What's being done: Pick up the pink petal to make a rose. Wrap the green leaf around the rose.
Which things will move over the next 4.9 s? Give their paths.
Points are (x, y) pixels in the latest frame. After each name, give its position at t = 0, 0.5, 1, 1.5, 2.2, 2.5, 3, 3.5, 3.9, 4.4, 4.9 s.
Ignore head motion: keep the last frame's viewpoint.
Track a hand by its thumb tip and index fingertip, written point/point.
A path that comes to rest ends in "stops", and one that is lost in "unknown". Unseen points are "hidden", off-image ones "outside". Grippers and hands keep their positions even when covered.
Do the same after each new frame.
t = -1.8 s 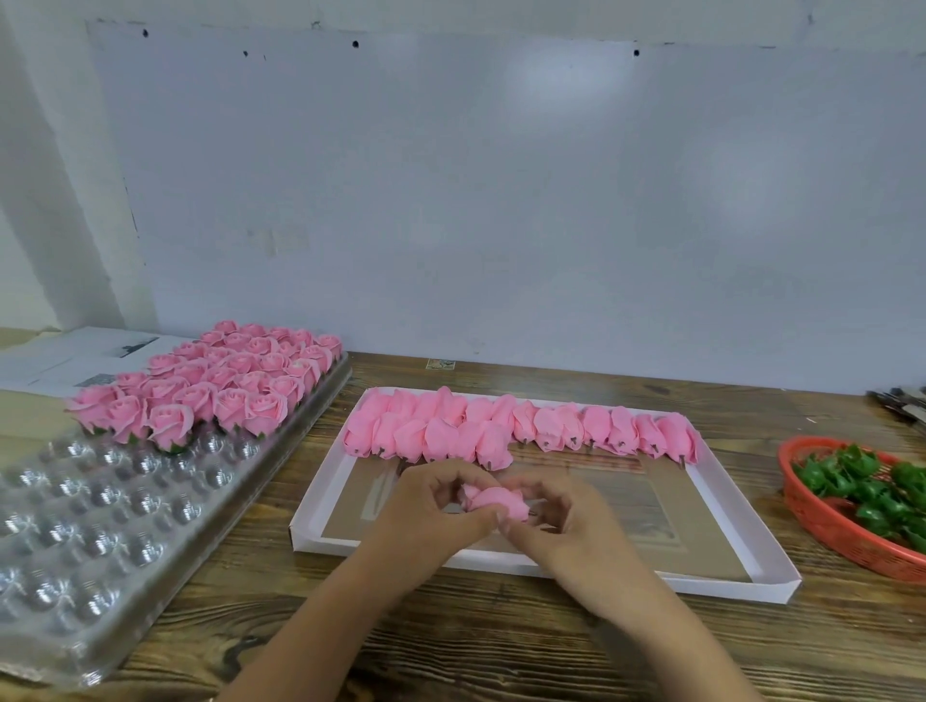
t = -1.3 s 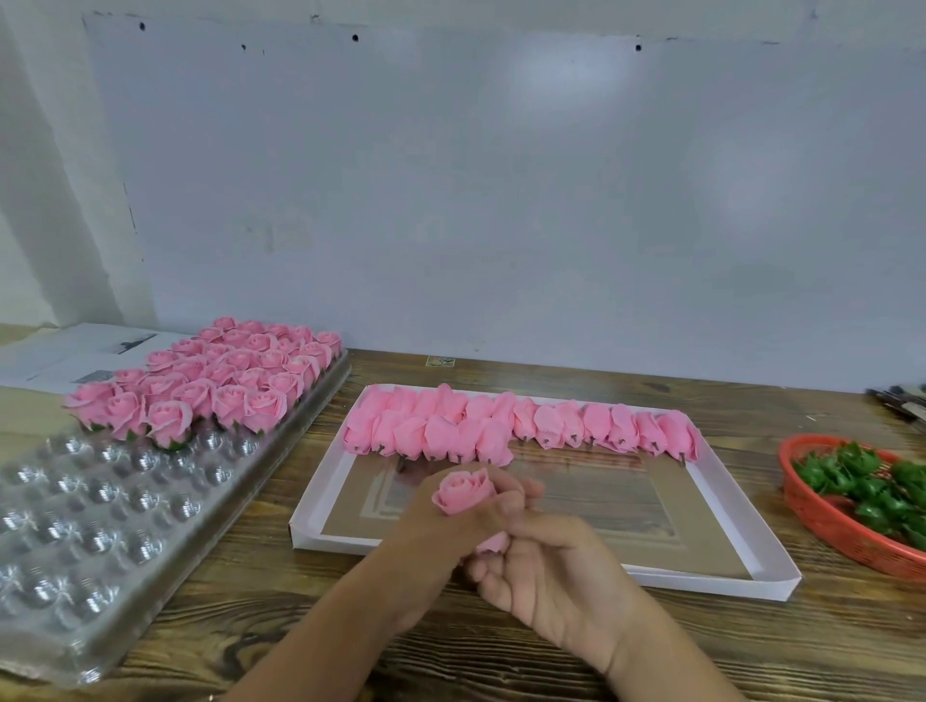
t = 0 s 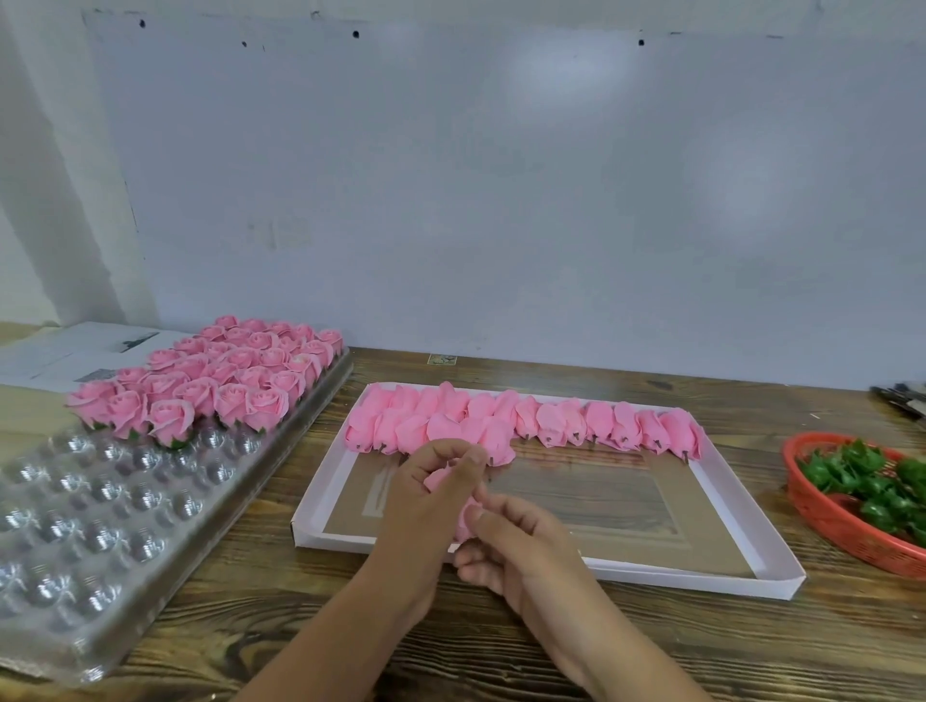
pink rose: (457, 504) (462, 518) (500, 493) stops
left hand: (483, 453)/(490, 464) (473, 459)/(472, 505) (515, 491)/(507, 474) (510, 486)/(510, 476) (497, 479)/(504, 476) (499, 482)/(503, 479) stops
right hand: (460, 510)/(449, 517) (468, 512)/(455, 523) (511, 491)/(494, 491) (514, 487)/(495, 486) (710, 440)/(693, 430) (808, 498)/(819, 513) (839, 502)/(836, 517) (826, 461)/(834, 478) (845, 469)/(839, 471) (828, 456)/(837, 460) (843, 463)/(852, 472)

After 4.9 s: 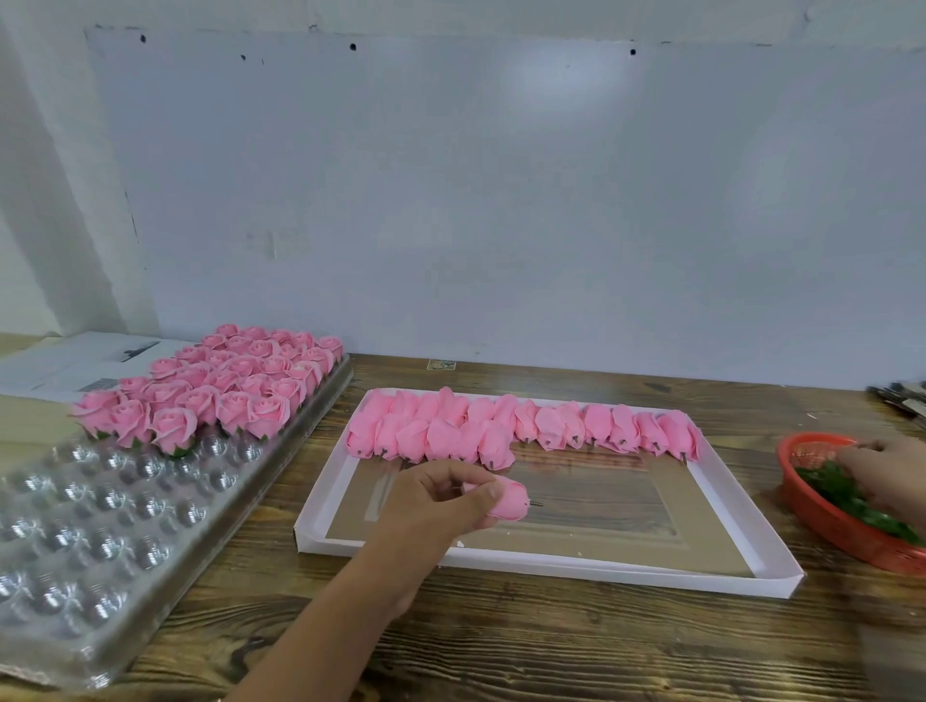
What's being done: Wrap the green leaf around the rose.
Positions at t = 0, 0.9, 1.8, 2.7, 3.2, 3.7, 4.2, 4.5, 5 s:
pink rose: (501, 499) (501, 497) (494, 486) (491, 490) (495, 491) (499, 499) (499, 478) (505, 489) (481, 529)
green leaf calyx: hidden hidden (534, 487) (515, 493) (514, 495) (522, 504) (508, 520) (501, 538) (488, 571)
left hand: (504, 487)/(506, 482) (504, 482)/(507, 480) (491, 468)/(499, 462) (496, 477)/(504, 472) (497, 482)/(504, 473) (511, 493)/(511, 472) (521, 493)/(523, 478) (539, 524)/(519, 465) (523, 496)/(539, 513)
right hand: (840, 463)/(848, 472) (838, 413)/(821, 444) (542, 482)/(523, 468) (513, 512)/(515, 474) (525, 501)/(517, 478) (512, 528)/(501, 480) (508, 519)/(486, 489) (495, 541)/(474, 527) (481, 577)/(459, 545)

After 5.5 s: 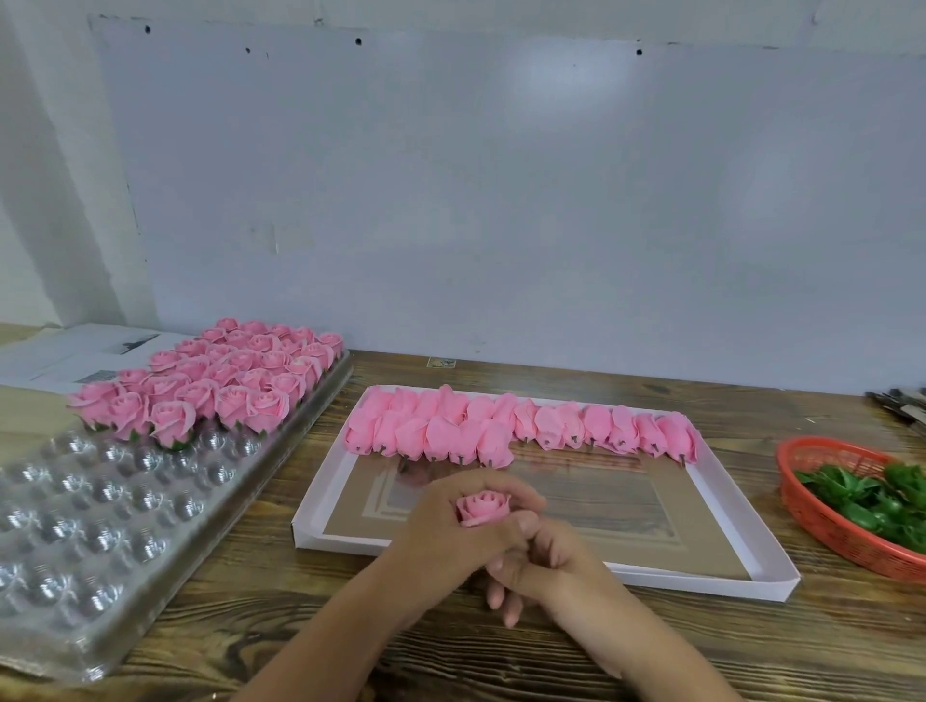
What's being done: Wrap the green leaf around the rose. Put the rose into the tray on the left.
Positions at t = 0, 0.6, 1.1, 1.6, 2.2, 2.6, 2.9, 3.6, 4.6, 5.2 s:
pink rose: (483, 511) (487, 505) (483, 510) (501, 488) (508, 480) (384, 416) (212, 401) (206, 424) stops
green leaf calyx: (498, 554) (511, 538) (506, 534) (507, 521) (519, 514) (401, 445) hidden hidden hidden hidden
left hand: (536, 513)/(540, 495) (530, 501)/(537, 484) (516, 479)/(524, 479) (550, 532)/(537, 475) (520, 510)/(507, 441) (403, 447)/(385, 392) (239, 416)/(214, 369) (219, 442)/(197, 408) (215, 447)/(203, 409) (480, 566)/(475, 546)
right hand: (481, 556)/(471, 562) (491, 543)/(481, 542) (485, 544)/(465, 507) (506, 540)/(480, 519) (498, 521)/(487, 502) (516, 524)/(519, 460) (516, 526)/(518, 461) (517, 524)/(513, 467) stops

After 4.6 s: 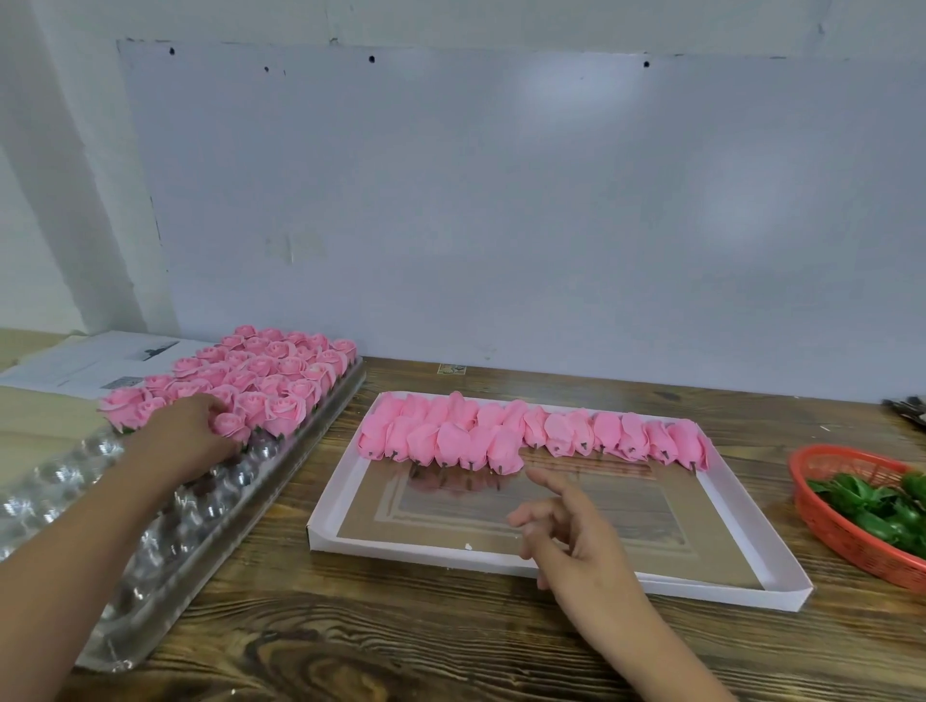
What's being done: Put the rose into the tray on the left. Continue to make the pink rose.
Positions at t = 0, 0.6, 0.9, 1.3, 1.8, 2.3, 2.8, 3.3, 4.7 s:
pink rose: (505, 452) (505, 452) (505, 452) (503, 449) (511, 444) (521, 450) (539, 480) (539, 473) (498, 517)
left hand: (233, 452)/(221, 415) (490, 571)/(485, 551) (487, 556)/(473, 565) (490, 559)/(491, 552) (489, 559)/(488, 556) (490, 558)/(490, 555) (520, 508)/(527, 517) (529, 497)/(533, 491) (536, 521)/(547, 516)
right hand: (529, 530)/(522, 474) (528, 528)/(519, 478) (526, 514)/(518, 490) (509, 457)/(513, 453) (515, 458)/(526, 447) (523, 446)/(536, 467) (544, 492)/(535, 483) (546, 490)/(529, 469) (511, 535)/(459, 538)

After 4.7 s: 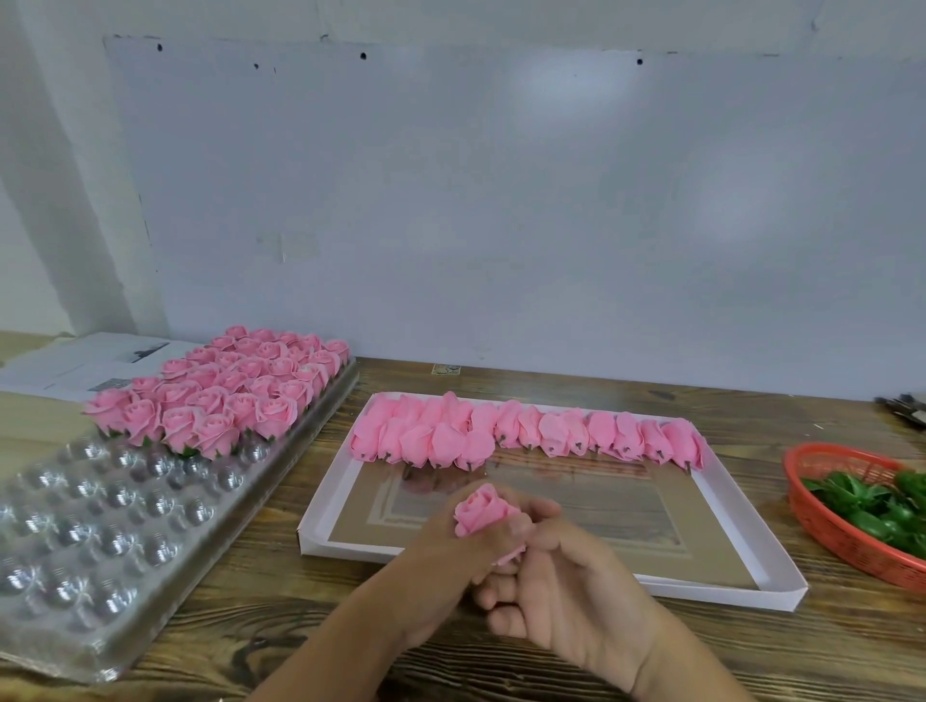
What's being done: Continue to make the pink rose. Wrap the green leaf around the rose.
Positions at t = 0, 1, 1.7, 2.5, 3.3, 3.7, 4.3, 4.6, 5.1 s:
pink rose: (489, 521) (466, 507) (462, 515) (484, 539) (472, 527) stops
left hand: (530, 524)/(541, 518) (496, 462)/(508, 481) (511, 485)/(495, 509) (474, 476)/(467, 526) (451, 468)/(456, 519) (455, 470)/(473, 520) (455, 469)/(459, 514) (458, 471)/(464, 521) (456, 469)/(459, 522)
right hand: (504, 539)/(452, 541) (458, 542)/(478, 512) (462, 537)/(450, 517) (491, 509)/(474, 584) (823, 514)/(839, 521) (833, 480)/(860, 505) unknown

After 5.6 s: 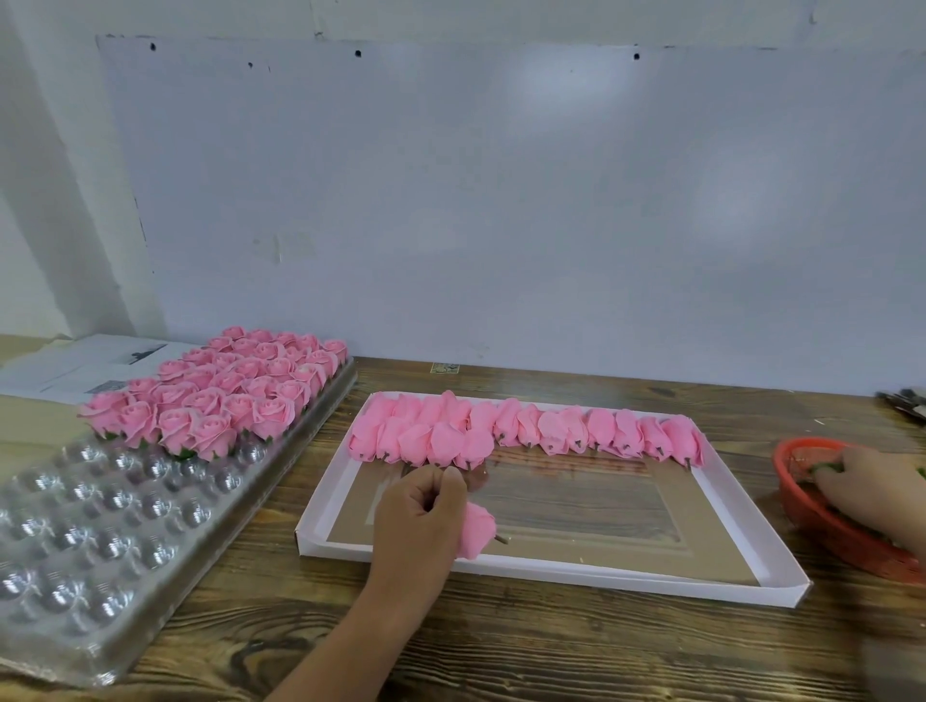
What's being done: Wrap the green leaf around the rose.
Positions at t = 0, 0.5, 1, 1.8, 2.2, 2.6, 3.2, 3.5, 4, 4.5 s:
pink rose: (473, 530) (473, 529) (468, 523) (465, 523) (461, 521) (455, 514) (459, 517) (460, 520) stops
green leaf calyx: hidden (877, 468) (771, 424) (515, 527) (501, 526) (494, 519) (498, 518) (479, 526) stops
left hand: (453, 468)/(464, 520) (453, 470)/(458, 514) (450, 464)/(474, 507) (447, 468)/(459, 519) (435, 468)/(439, 511) (427, 468)/(434, 509) (429, 468)/(434, 513) (431, 466)/(451, 507) (436, 470)/(464, 504) (439, 472)/(453, 519)
right hand: (827, 473)/(830, 495) (868, 502)/(880, 503) (777, 442)/(745, 431) (523, 521)/(490, 504) (511, 526)/(484, 498) (494, 531)/(492, 498) (502, 511)/(497, 501) (494, 523)/(477, 513) (478, 554)/(479, 508) (471, 551)/(471, 502)

